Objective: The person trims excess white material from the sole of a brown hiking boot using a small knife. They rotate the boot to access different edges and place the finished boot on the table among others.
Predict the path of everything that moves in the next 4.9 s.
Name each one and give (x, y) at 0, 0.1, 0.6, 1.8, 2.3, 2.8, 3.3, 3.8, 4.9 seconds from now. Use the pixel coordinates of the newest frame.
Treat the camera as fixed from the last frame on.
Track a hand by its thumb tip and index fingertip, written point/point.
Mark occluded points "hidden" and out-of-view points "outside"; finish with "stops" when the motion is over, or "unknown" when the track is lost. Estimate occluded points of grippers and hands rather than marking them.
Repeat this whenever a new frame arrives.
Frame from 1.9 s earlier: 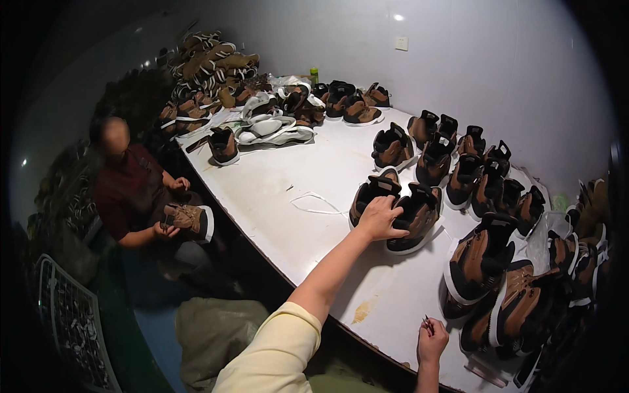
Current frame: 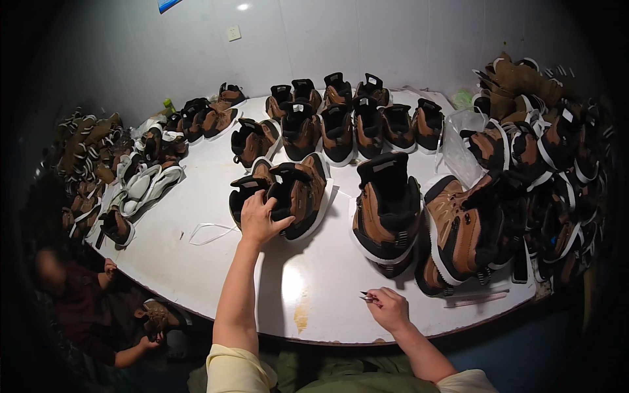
red thread snips: hidden hidden (369, 297) (370, 297) (366, 311) (365, 317) (362, 302) (353, 298) hidden
brown hiking boot: (302, 196) (302, 196) (302, 196) (302, 195) (303, 192) (313, 182) stops
left hand: (290, 218)/(274, 202) (290, 218)/(275, 202) (290, 218)/(274, 201) (290, 218)/(275, 201) (292, 229)/(279, 204) (265, 220)/(262, 199) (231, 179)/(229, 174) (271, 114)/(269, 106) (285, 112)/(281, 102)

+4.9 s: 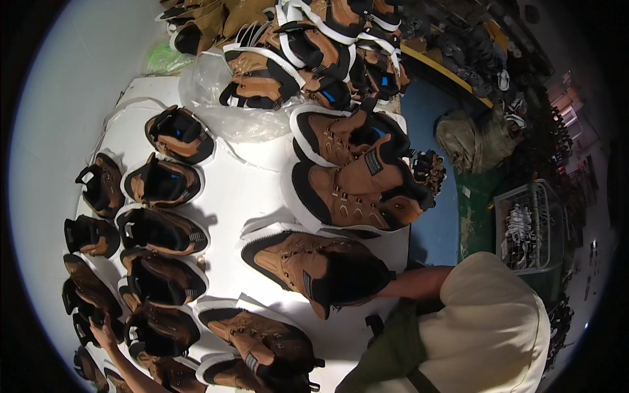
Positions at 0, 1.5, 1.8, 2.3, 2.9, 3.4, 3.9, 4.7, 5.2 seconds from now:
brown hiking boot: (86, 326) (373, 378) (361, 378) (363, 379) (374, 382) (385, 381) (389, 378) (394, 376) (392, 373)
brown hiking boot: (90, 290) (369, 342) (366, 338) (362, 347) (375, 353) (374, 348) (370, 345) (377, 347) (380, 343)
left hand: (105, 313)/(90, 311) (406, 332)/(396, 344) (400, 339)/(385, 346) (401, 354)/(395, 361) (399, 362)/(404, 369) (424, 361)/(424, 366) (423, 359)/(427, 366) (426, 370)/(430, 370) (423, 361)/(427, 362)
right hand: (341, 310)/(332, 306) (377, 326)/(344, 319) (390, 334)/(354, 334) (356, 329)/(337, 338) (379, 329)/(345, 336) (371, 334)/(368, 351) (380, 332)/(363, 348) (381, 331)/(372, 346) (388, 337)/(384, 344)

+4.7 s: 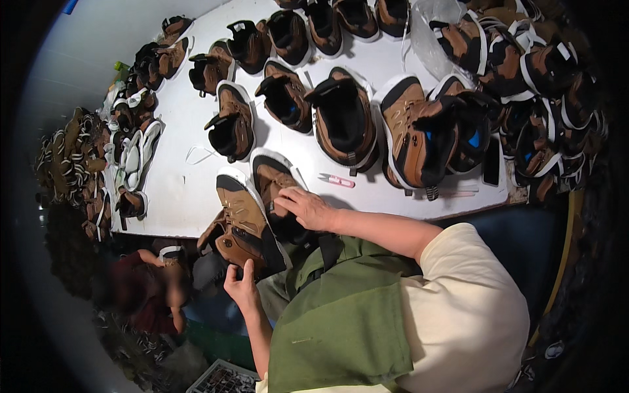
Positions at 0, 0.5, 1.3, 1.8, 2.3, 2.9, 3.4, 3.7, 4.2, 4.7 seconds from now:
brown hiking boot: (244, 224) (248, 222) (243, 235) (245, 240) (247, 236) (249, 236) (248, 236) (248, 236) (251, 237) (261, 221)
brown hiking boot: (278, 192) (284, 200) (282, 200) (284, 198) (289, 193) (289, 198) (289, 196) (293, 196) (289, 198) (300, 194)
left hand: (248, 260)/(247, 268) (259, 259)/(257, 266) (252, 268)/(254, 275) (253, 271)/(255, 280) (257, 268)/(258, 272) (259, 268)/(259, 272) (260, 269)/(260, 271) (259, 267)/(260, 270) (264, 268)/(263, 272) (278, 265)/(265, 269)
right hand: (295, 213)/(278, 200) (288, 223)/(280, 220) (289, 224)/(280, 217) (287, 229)/(284, 225) (297, 226)/(291, 217) (294, 230)/(290, 226) (296, 231)/(290, 223) (309, 236)/(298, 226) (291, 227)/(284, 215) (315, 222)/(310, 207)

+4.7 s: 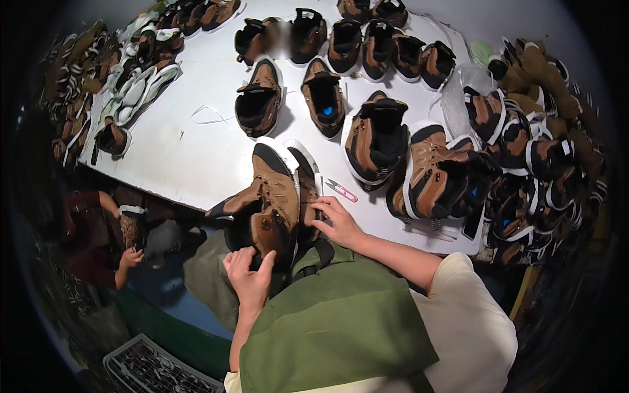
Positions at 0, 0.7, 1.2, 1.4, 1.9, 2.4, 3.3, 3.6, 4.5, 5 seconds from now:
brown hiking boot: (267, 204) (268, 206) (236, 217) (224, 215) (244, 186) (242, 185) (221, 210) (222, 205) (228, 210) (240, 207)
brown hiking boot: (308, 192) (308, 194) (298, 198) (292, 196) (291, 190) (289, 188) (283, 193) (274, 190) stops
left hand: (271, 255)/(256, 256) (261, 241)/(253, 246) (220, 251)/(217, 259) (211, 246)/(208, 252) (251, 223)/(244, 224) (255, 216)/(239, 212) (216, 239)/(213, 232) (218, 242)/(214, 235) (227, 246)/(220, 237) (234, 239)/(221, 234)
right hand: (314, 223)/(314, 207) (299, 221)/(295, 207) (299, 238)/(308, 202) (293, 238)/(307, 199) (302, 231)/(315, 197) (311, 223)/(318, 192) (316, 210)/(314, 192) (271, 224)/(277, 190) (242, 216)/(242, 202) (249, 217)/(249, 204)

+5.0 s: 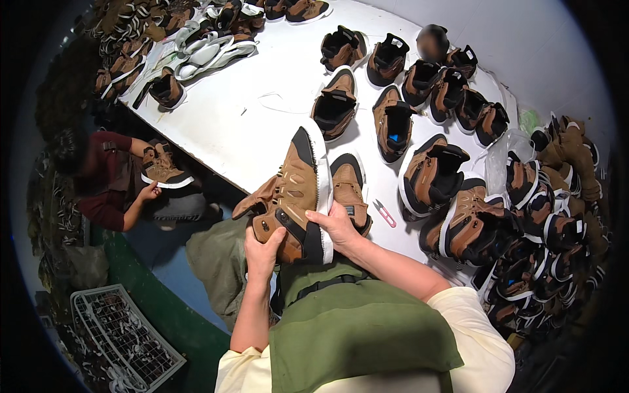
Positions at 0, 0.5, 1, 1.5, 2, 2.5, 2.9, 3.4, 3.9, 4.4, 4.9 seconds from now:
brown hiking boot: (298, 199) (263, 209) (270, 209) (287, 203) (280, 202) (293, 192) (305, 193) (308, 201) (318, 194) (317, 189) (315, 219)
brown hiking boot: (350, 194) (350, 194) (348, 198) (338, 205) (339, 218) (346, 203) (345, 207) (350, 208) (356, 205) (345, 195) (346, 174)
left hand: (282, 228)/(266, 219) (253, 232)/(244, 223) (260, 227)/(248, 215) (283, 228)/(278, 216) (271, 229)/(265, 215) (284, 216)/(278, 201) (292, 213)/(297, 207) (290, 205)/(299, 202) (293, 210)/(301, 206) (303, 205)/(312, 202) (302, 207)/(308, 207)
right hand: (306, 212)/(306, 200) (327, 220)/(326, 207) (369, 230)/(359, 199) (337, 233)/(314, 203) (328, 223)/(316, 215) (337, 205)/(327, 193) (333, 202)/(345, 185) (355, 203)/(340, 188) (356, 212)/(333, 201) (340, 202)/(323, 187) (373, 147)/(368, 160)

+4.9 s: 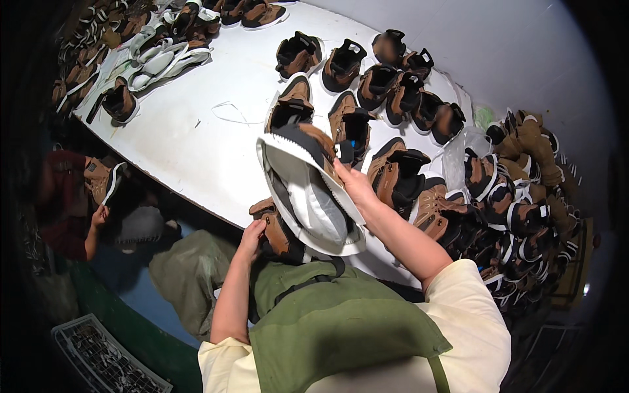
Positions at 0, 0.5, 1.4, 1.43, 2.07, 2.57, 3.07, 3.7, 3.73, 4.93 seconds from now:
brown hiking boot: (310, 187) (286, 209) (278, 215) (278, 214) (292, 208) (288, 205) (291, 209) (310, 214) (310, 213) (292, 213)
brown hiking boot: (290, 105) (290, 105) (290, 105) (290, 105) (290, 105) (290, 105) (290, 105) (290, 105) (290, 105) (282, 123)
thin white trimming strip: (233, 113) (233, 113) (233, 113) (233, 113) (233, 113) (233, 113) (233, 113) (233, 113) (216, 151) (259, 121)
left hand: (263, 220)/(268, 219) (257, 216)/(264, 212) (252, 189)/(250, 181) (253, 188)/(251, 180) (273, 191)/(245, 177) (296, 219)/(255, 202) (247, 185)/(238, 175) (256, 150)/(257, 147) (254, 154)/(254, 151) (257, 133)/(255, 137)
right hand: (334, 157)/(328, 169) (275, 175)/(272, 172) (294, 202)/(287, 207) (303, 202)/(296, 207) (287, 185)/(291, 161) (296, 193)/(305, 168) (298, 205)/(314, 186) (317, 212)/(324, 196) (316, 212)/(322, 197) (299, 213)/(309, 201)

